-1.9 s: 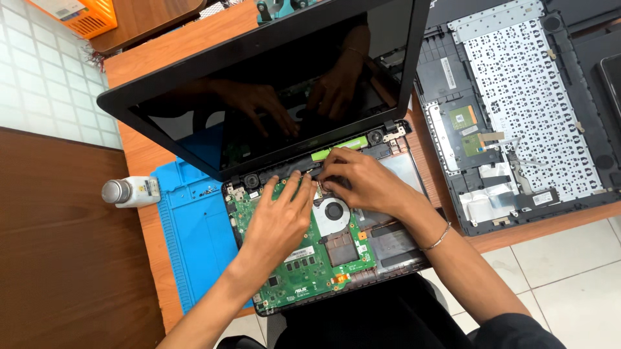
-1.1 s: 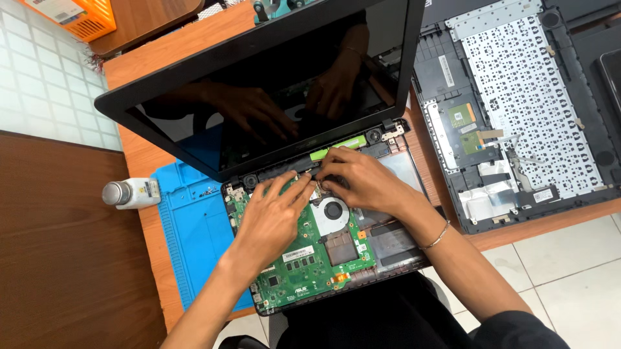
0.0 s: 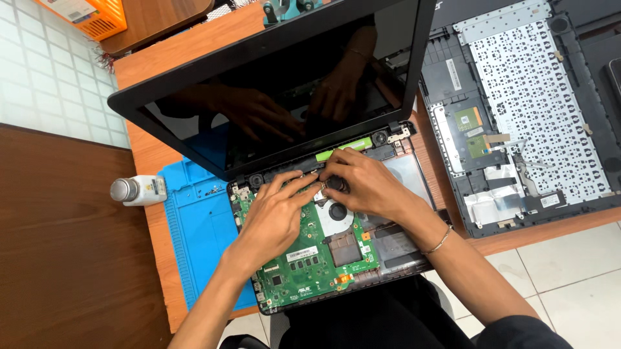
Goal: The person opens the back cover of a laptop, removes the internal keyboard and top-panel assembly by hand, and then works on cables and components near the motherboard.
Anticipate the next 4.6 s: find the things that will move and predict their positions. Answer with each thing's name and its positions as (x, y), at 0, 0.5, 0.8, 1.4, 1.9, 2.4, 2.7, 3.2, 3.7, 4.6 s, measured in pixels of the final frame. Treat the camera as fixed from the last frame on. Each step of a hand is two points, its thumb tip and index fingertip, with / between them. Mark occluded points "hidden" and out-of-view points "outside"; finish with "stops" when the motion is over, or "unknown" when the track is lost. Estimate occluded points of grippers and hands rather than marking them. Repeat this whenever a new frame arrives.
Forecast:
left hand: (292, 210)/(316, 185) (294, 211)/(317, 184) (302, 208)/(314, 182) (303, 208)/(312, 182) (301, 207)/(313, 183) (289, 211)/(314, 184) (298, 205)/(314, 182) (303, 204)/(313, 182) (290, 207)/(314, 186) (296, 201)/(315, 184)

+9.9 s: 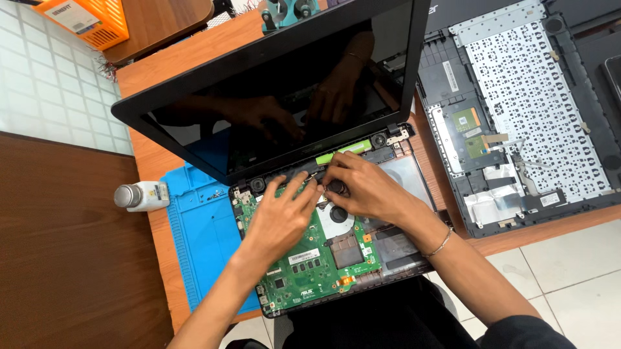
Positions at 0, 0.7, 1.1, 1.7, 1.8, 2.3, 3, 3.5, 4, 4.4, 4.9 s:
left hand: (303, 210)/(317, 186) (293, 210)/(319, 188) (294, 210)/(321, 188) (298, 211)/(317, 187) (294, 209)/(318, 187) (289, 213)/(320, 191) (286, 214)/(320, 189) (292, 211)/(319, 189) (301, 203)/(319, 192) stops

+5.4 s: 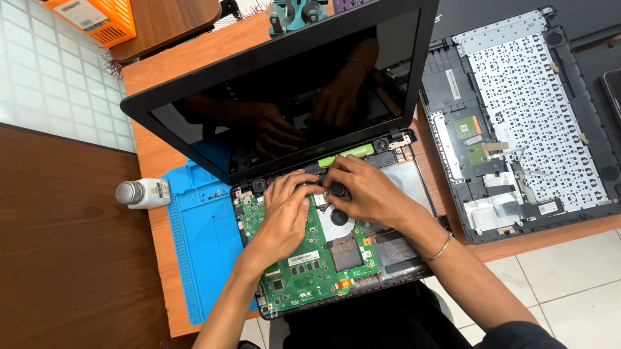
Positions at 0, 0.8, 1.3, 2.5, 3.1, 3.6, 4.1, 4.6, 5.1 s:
left hand: (306, 202)/(320, 192) (304, 205)/(320, 193) (307, 204)/(321, 192) (305, 206)/(318, 192) (306, 207)/(320, 190) (309, 207)/(321, 191) (305, 215)/(320, 190) (300, 215)/(317, 191) (313, 218)/(319, 188)

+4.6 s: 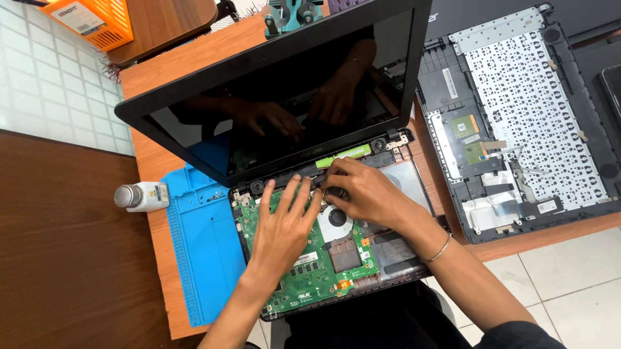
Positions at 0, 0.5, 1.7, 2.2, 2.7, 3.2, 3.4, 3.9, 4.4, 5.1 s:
left hand: (299, 217)/(316, 192) (311, 219)/(318, 189) (307, 224)/(319, 190) (288, 219)/(316, 189) (287, 220)/(317, 188) (288, 223)/(318, 189) (290, 220)/(318, 188) (302, 221)/(318, 188) (312, 222)/(318, 191) (303, 221)/(318, 188)

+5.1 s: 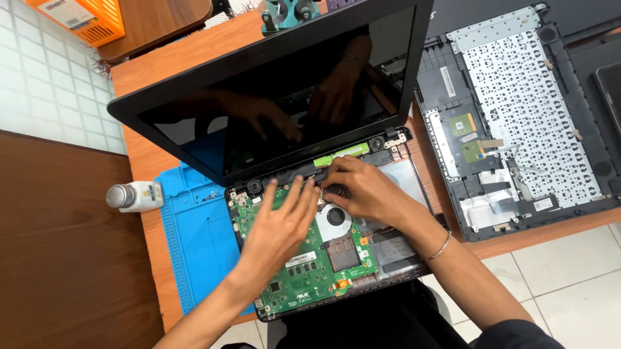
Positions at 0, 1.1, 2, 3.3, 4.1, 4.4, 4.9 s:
left hand: (299, 220)/(314, 186) (298, 217)/(314, 186) (300, 213)/(314, 186) (301, 211)/(313, 188) (298, 208)/(313, 194) (301, 204)/(312, 191) (303, 204)/(317, 190)

